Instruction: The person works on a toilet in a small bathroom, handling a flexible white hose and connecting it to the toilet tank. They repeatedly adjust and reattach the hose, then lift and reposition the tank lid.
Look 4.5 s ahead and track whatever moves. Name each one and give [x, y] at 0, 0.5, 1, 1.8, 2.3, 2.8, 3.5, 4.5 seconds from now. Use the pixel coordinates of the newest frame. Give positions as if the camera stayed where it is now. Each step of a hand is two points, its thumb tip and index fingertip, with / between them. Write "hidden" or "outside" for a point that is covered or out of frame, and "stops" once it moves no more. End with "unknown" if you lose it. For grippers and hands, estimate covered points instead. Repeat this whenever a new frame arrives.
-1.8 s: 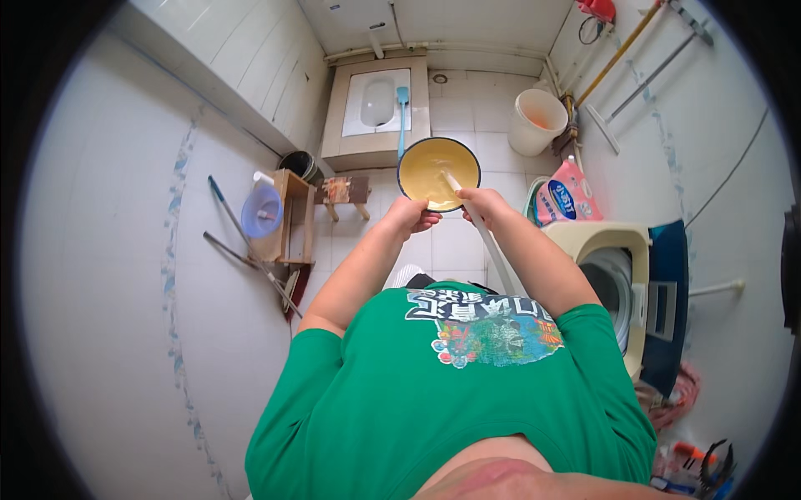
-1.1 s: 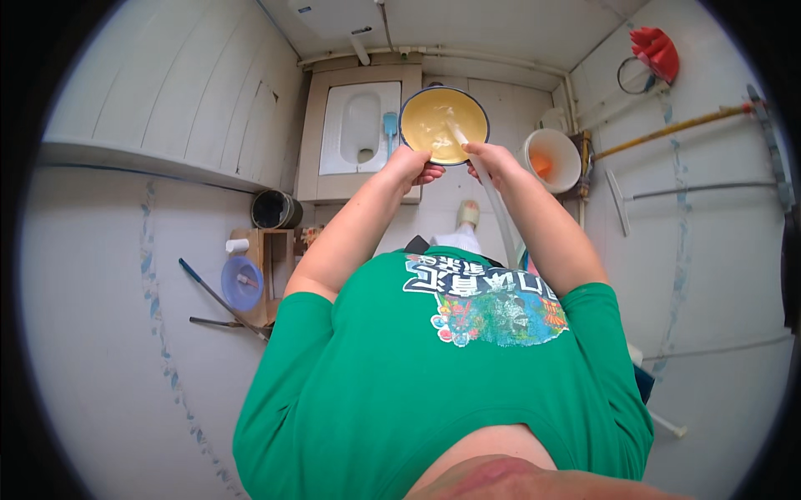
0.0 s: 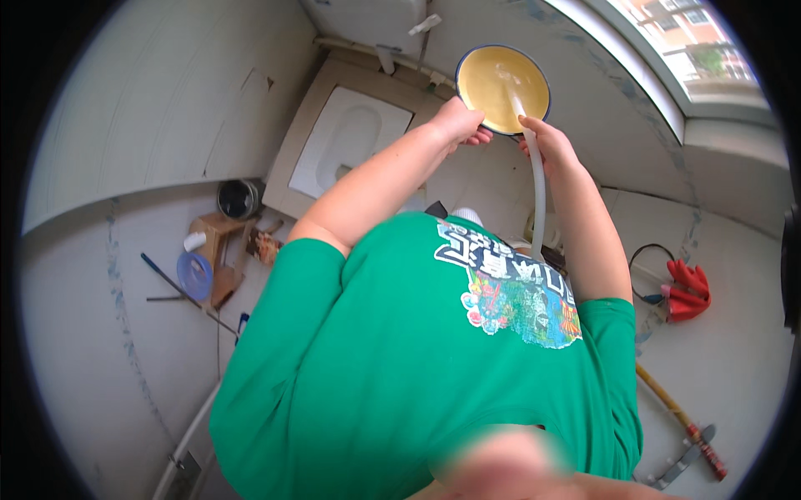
yellow enamel bowl: [503, 90] [534, 115] [491, 152] [454, 223] [462, 245] [476, 239] [475, 229] [443, 338]
flexible white hose: [539, 185] [601, 186] [563, 159] [545, 178] [550, 179] [556, 170] [556, 165] [504, 258]
left hand: [484, 113]/[492, 115] [527, 148]/[533, 143] [497, 177]/[488, 165] [476, 235]/[472, 226] [486, 253]/[485, 241] [499, 247]/[496, 236] [499, 240]/[496, 230] [469, 329]/[462, 320]
right hand: [522, 117]/[520, 130] [565, 135]/[568, 149] [521, 142]/[530, 149] [479, 194]/[488, 194] [485, 213]/[493, 205] [494, 208]/[502, 201] [493, 201]/[503, 194] [453, 298]/[468, 288]

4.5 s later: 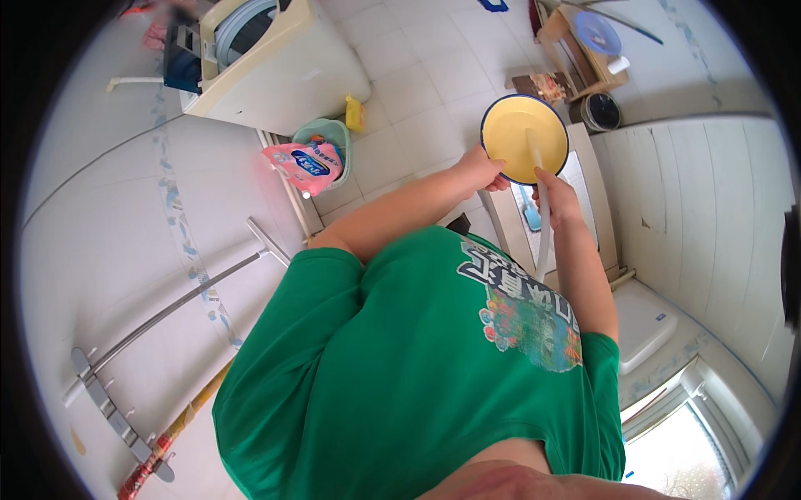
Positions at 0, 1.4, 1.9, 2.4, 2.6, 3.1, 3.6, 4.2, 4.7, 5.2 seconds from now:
yellow enamel bowl: [524, 139] [286, 11] [285, 7] [286, 5] [285, 2] outside outside hidden hidden hidden
flexible white hose: [544, 222] [368, 27] [356, 25] [348, 15] [349, 11] [396, 27] [547, 227] [602, 301] [601, 306] [588, 292]
left hand: [504, 160]/[508, 160] [286, 27]/[294, 28] [281, 20]/[287, 23] [277, 20]/[279, 29] [269, 24]/[276, 31] [416, 2]/[424, 2] [576, 242]/[575, 235] [600, 304]/[600, 297] [599, 309]/[600, 304] [600, 320]/[593, 318]
right hand: [539, 168]/[535, 183] [309, 10]/[318, 14] [304, 5]/[314, 11] outside/[317, 3] outside [404, 43]/[417, 43] [590, 312]/[582, 311] [601, 332]/[599, 327] stops

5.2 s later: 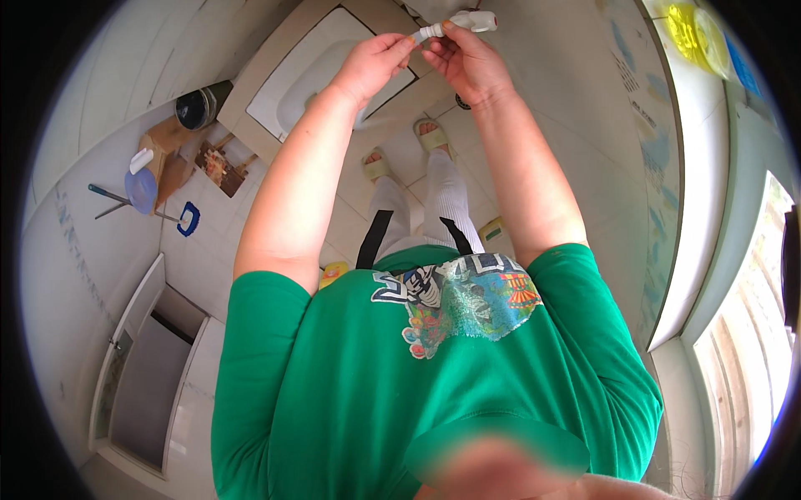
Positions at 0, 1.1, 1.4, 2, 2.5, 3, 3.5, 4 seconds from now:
flexible white hose: [363, 112] [392, 138] [408, 45] [402, 45] [409, 47] [416, 51] [416, 54] [405, 58]
left hand: [411, 41]/[418, 47] [424, 45]/[416, 39] [419, 53]/[411, 42] [414, 55]/[408, 43] [421, 68]/[399, 48] [424, 65]/[418, 57] [423, 68]/[420, 67] [422, 69]/[412, 69]
right hand: [451, 25]/[442, 29] [450, 28]/[446, 31] [451, 28]/[446, 33] [446, 33]/[436, 36] [440, 39]/[428, 42] [444, 40]/[436, 43] [437, 45]/[431, 48] [434, 48]/[425, 50]

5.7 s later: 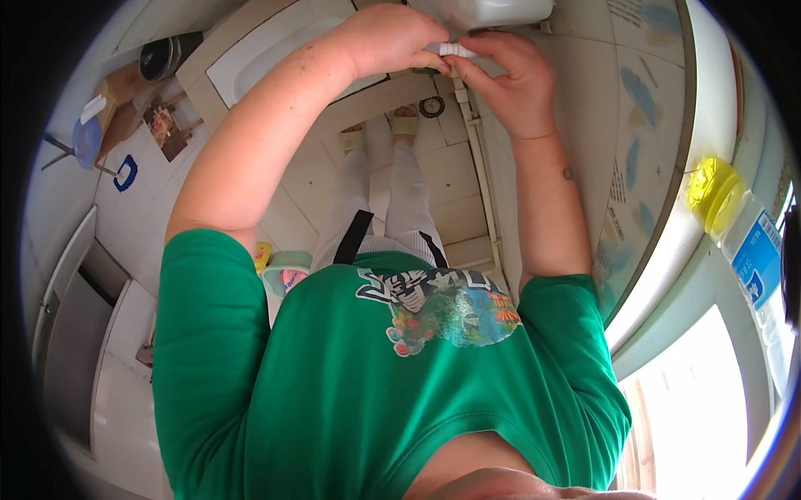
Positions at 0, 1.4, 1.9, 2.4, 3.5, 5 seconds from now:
flexible white hose: [434, 49] [426, 54] [444, 52] [418, 49] [428, 56] [436, 55]
left hand: [444, 68]/[434, 49] [438, 81]/[418, 72] [457, 67]/[439, 57] [439, 65]/[432, 49] [440, 77]/[426, 58] [436, 73]/[441, 40]
right hand: [459, 58]/[467, 39] [449, 61]/[457, 45] [459, 56]/[467, 43] [458, 63]/[467, 45] [456, 63]/[463, 47] [470, 69]/[477, 47]

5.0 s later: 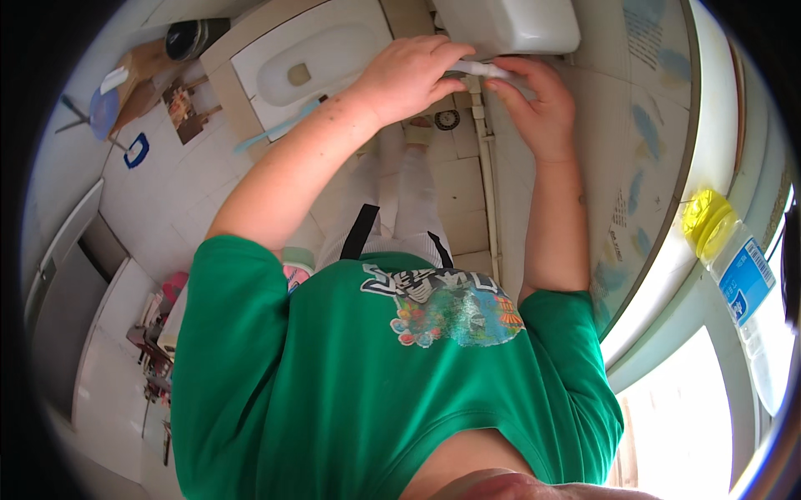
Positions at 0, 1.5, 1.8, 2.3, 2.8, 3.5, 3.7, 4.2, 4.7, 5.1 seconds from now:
flexible white hose: [461, 66] [395, 28] [390, 36] [411, 37] [411, 37] [451, 56] [459, 56] [463, 56] [403, 46] [403, 46]
left hand: [460, 83]/[468, 53] [304, 240]/[299, 226] [312, 247]/[306, 234] [302, 233]/[299, 218] [349, 138]/[350, 114] [449, 68]/[450, 57] [459, 66]/[459, 59] [466, 68]/[466, 57] [358, 134]/[359, 112] [314, 213]/[315, 204]
right hand: [493, 83]/[501, 63] [447, 45]/[442, 25] [435, 53]/[435, 33] [451, 84]/[456, 67] [522, 114]/[539, 100] [499, 74]/[515, 54] [506, 67]/[515, 53] [506, 69]/[515, 54] [526, 92]/[535, 75] [537, 60]/[534, 66]

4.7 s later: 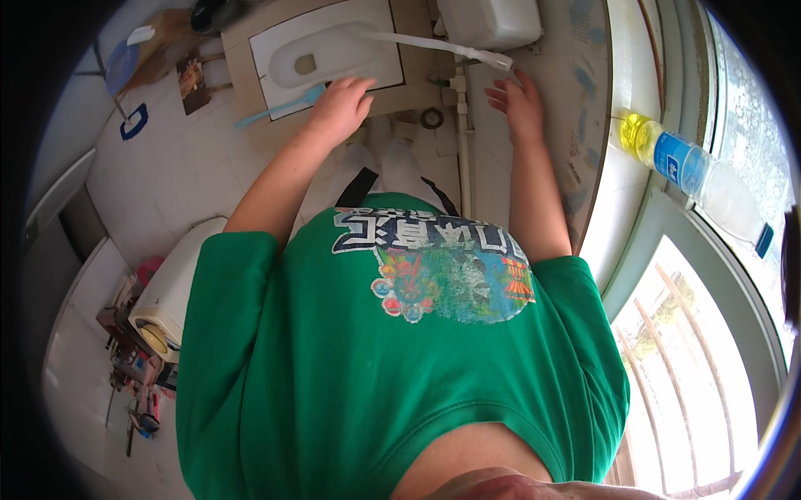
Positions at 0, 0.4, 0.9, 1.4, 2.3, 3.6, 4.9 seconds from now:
flexible white hose: [414, 40] [414, 40] [414, 40] [421, 42] [309, 71] [400, 40] [397, 42]
left hand: [369, 98]/[372, 82] [312, 173]/[313, 168] [359, 68]/[364, 69] [324, 106]/[331, 105] [256, 85]/[247, 87] [260, 96]/[274, 103] [291, 126]/[297, 124]
right hand: [506, 79]/[515, 71] [516, 52]/[515, 62] [454, 77]/[467, 72] [391, 31]/[397, 40] [379, 44]/[369, 53] [389, 32]/[389, 42] [494, 86]/[496, 85]

